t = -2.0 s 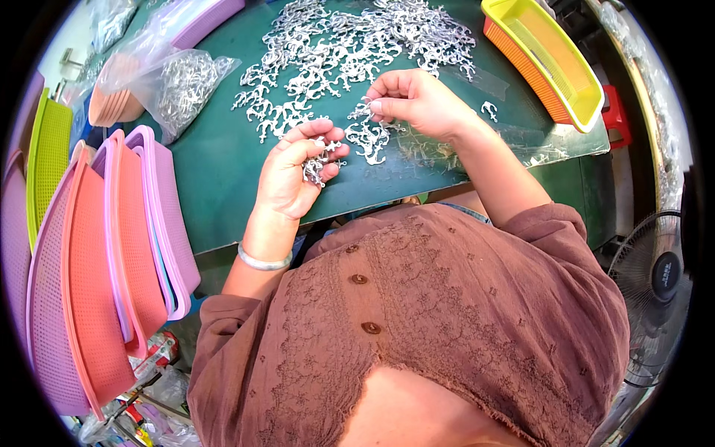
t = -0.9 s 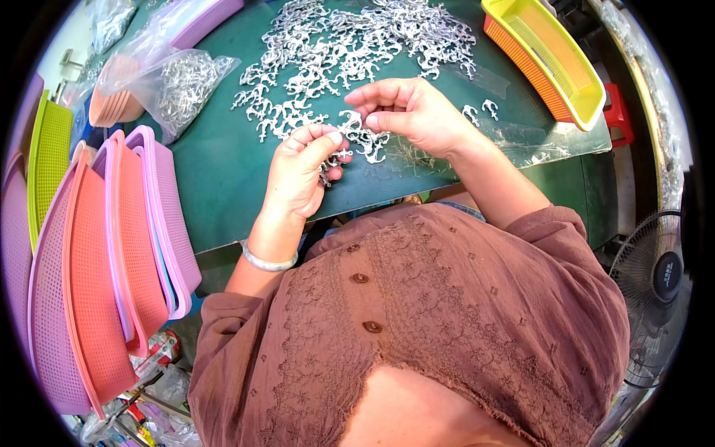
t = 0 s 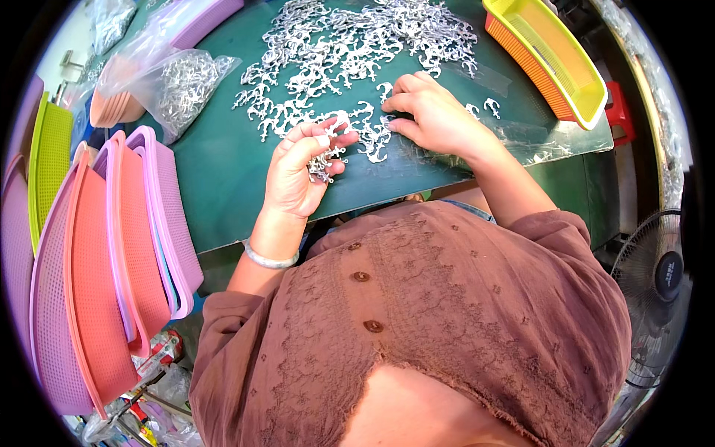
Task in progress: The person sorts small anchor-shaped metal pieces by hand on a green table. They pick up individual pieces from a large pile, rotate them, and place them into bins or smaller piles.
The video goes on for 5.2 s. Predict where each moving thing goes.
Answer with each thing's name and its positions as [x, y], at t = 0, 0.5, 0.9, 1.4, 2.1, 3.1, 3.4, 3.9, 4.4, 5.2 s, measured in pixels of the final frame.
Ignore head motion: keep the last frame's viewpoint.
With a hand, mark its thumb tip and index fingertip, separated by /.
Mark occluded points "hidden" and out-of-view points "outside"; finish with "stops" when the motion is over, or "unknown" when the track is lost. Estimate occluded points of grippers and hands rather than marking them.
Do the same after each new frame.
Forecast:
first handful of metal anchors: [322, 164] [315, 158] [322, 162] [330, 159] [323, 161] [324, 163] [332, 166] [318, 170] [306, 168] [318, 168]
small metal anchor: hidden [385, 114] [370, 111] [347, 125] hidden hidden hidden hidden hidden hidden
small metal anchor: hidden hidden hidden hidden [365, 109] [364, 114] [351, 127] [331, 141] hidden hidden
small metal anchor: hidden hidden hidden hidden hidden hidden hidden hidden [332, 102] [334, 121]
left hand: [324, 138]/[329, 129] [309, 141]/[313, 133] [324, 125]/[332, 127] [335, 128]/[340, 129] [327, 131]/[334, 132] [325, 129]/[334, 126] [337, 130]/[344, 131] [316, 141]/[322, 142] [296, 140]/[308, 132] [315, 137]/[325, 133]
right hand: [400, 121]/[390, 108] [391, 118]/[391, 110] [382, 116]/[372, 100] [376, 126]/[362, 101] [379, 109]/[369, 100] [371, 113]/[368, 106] [369, 122]/[363, 114] [364, 107]/[355, 98] [342, 106]/[342, 97] [356, 120]/[351, 115]

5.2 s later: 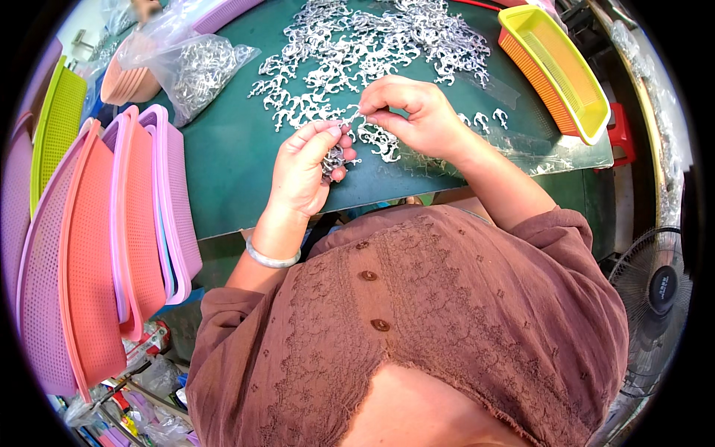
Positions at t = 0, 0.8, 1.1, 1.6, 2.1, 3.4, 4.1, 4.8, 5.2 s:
first handful of metal anchors: [332, 161] [321, 142] [180, 3] [159, 41] hidden hidden hidden hidden hidden
clear plastic bag of metal anchors: [199, 72] [199, 72] [199, 72] [192, 66] [198, 69] [214, 65] stops
small metal anchor: hidden hidden hidden hidden hidden hidden [391, 129] [377, 111] [373, 110]
left hand: [332, 130]/[341, 128] [316, 112]/[319, 107] outside [155, 34]/[157, 34] [171, 55]/[161, 60] [346, 95]/[339, 66] [350, 148]/[353, 123] [371, 129]/[373, 128] [368, 126]/[372, 128]
right hand: [373, 117]/[370, 112] [377, 129]/[372, 120] [369, 91]/[366, 82] [211, 26]/[183, 15] [226, 11]/[211, 17] [466, 258]/[469, 232] [404, 135]/[393, 119] [388, 107]/[377, 98] [386, 106]/[374, 99]

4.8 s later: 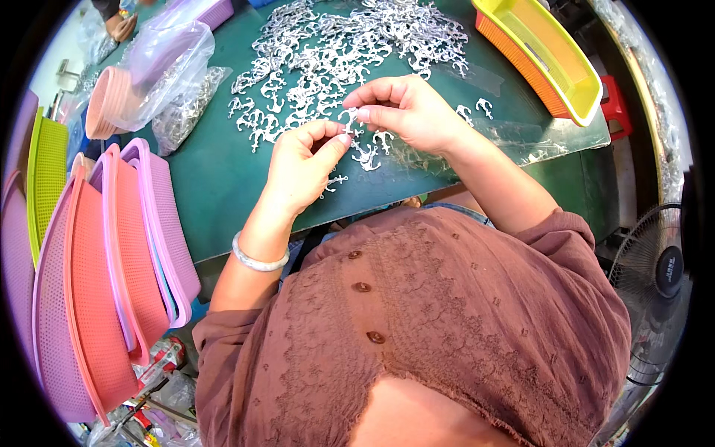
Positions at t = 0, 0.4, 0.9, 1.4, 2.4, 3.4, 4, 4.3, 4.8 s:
second handful of metal anchors: hidden hidden hidden hidden [338, 172] [319, 170] hidden hidden hidden
small metal anchor: [350, 120] [344, 119] [345, 126] [325, 150] hidden hidden hidden hidden hidden
small metal anchor: [383, 139] [383, 139] [383, 139] [382, 134] [366, 137] hidden hidden hidden hidden
small metal anchor: hidden hidden hidden hidden hidden [364, 146] [351, 138] stops
left hand: [346, 139]/[349, 136] [341, 136]/[346, 138] [344, 143]/[339, 138] [311, 136]/[315, 142] [349, 146]/[352, 147] [324, 147]/[330, 138] [340, 142]/[344, 142] stops
right hand: [360, 114]/[348, 106] [356, 114]/[344, 108] [373, 112]/[357, 101] [392, 133]/[383, 123] [375, 131]/[363, 121] [375, 145]/[373, 139] [377, 119]/[369, 119] [371, 123]/[368, 134] [372, 124]/[374, 142]

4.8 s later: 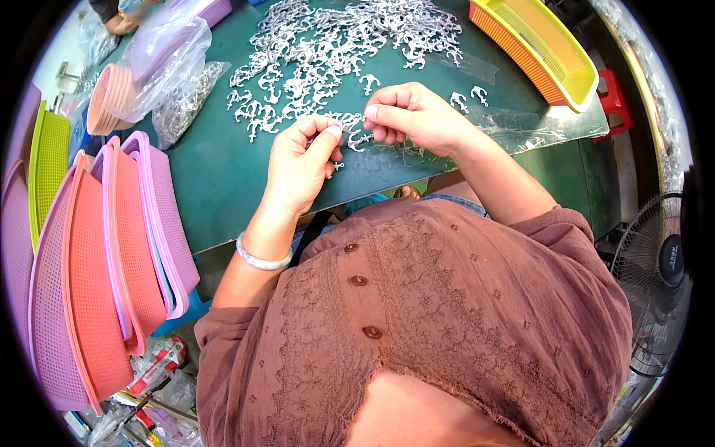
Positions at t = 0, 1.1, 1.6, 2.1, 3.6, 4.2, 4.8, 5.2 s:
second handful of metal anchors: hidden [316, 148] [329, 158] [331, 157] hidden hidden [326, 130] [330, 122]
small metal anchor: [357, 142] [356, 141] [351, 125] [350, 124] [355, 107] [352, 105] [354, 95] [358, 90]
left hand: [336, 129]/[342, 128] [307, 123]/[318, 121] [340, 130]/[342, 131] [339, 128]/[344, 128] [341, 116]/[343, 111] [339, 112]/[343, 109] [321, 104]/[341, 102] [328, 118]/[340, 91]
right hand: [367, 111]/[369, 128] [378, 135]/[374, 130] [374, 124]/[376, 119] [371, 129]/[373, 123] [367, 122]/[365, 128] [370, 121]/[370, 116] [372, 112]/[372, 110] [375, 106]/[373, 110]

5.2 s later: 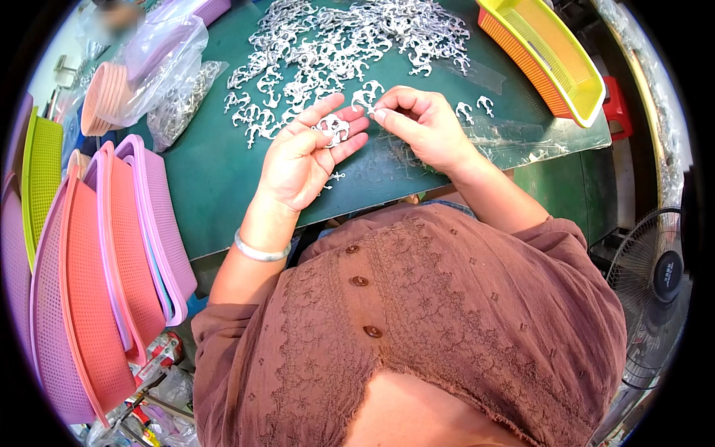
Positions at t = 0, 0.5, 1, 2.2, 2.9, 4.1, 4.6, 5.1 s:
second handful of metal anchors: [332, 131] [332, 128] [327, 134] [313, 130] [304, 153] [336, 164] [333, 162] [308, 153]
small metal anchor: [363, 102] [361, 104] [360, 103] outside hidden hidden hidden hidden
small metal anchor: [374, 88] [374, 88] [374, 88] [374, 88] [371, 89] [353, 118] [348, 120] hidden
left hand: [330, 127]/[343, 98] [334, 129]/[341, 98] [327, 131]/[335, 106] [313, 129]/[317, 107] [304, 148]/[313, 127] [343, 137]/[354, 140] [341, 137]/[343, 133] [293, 139]/[312, 128]
right hand: [379, 116]/[377, 119] [378, 118]/[373, 121] [375, 115]/[371, 120] outside [381, 86]/[376, 70] [366, 115]/[351, 106] [370, 118]/[350, 109] [369, 123]/[363, 115]

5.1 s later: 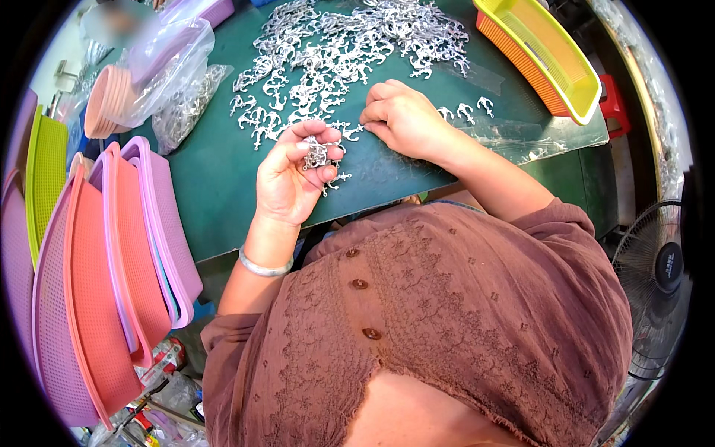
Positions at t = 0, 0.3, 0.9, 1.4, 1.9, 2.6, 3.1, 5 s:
second handful of metal anchors: [315, 154] [320, 163] [326, 159] [291, 165] [297, 181] [308, 166] [307, 166] [310, 158]
left hand: [300, 140]/[318, 129] [321, 132]/[333, 133] [323, 139]/[333, 119] [284, 148]/[293, 138] [301, 150]/[307, 145] [314, 127]/[317, 135] [311, 130]/[319, 126] [313, 125]/[319, 124]
right hand: [373, 125]/[367, 117] [370, 120]/[369, 115] [369, 133]/[367, 123] [350, 139]/[343, 131] [342, 126]/[339, 121] [337, 127]/[338, 127] [342, 125]/[342, 135] [349, 131]/[345, 138]

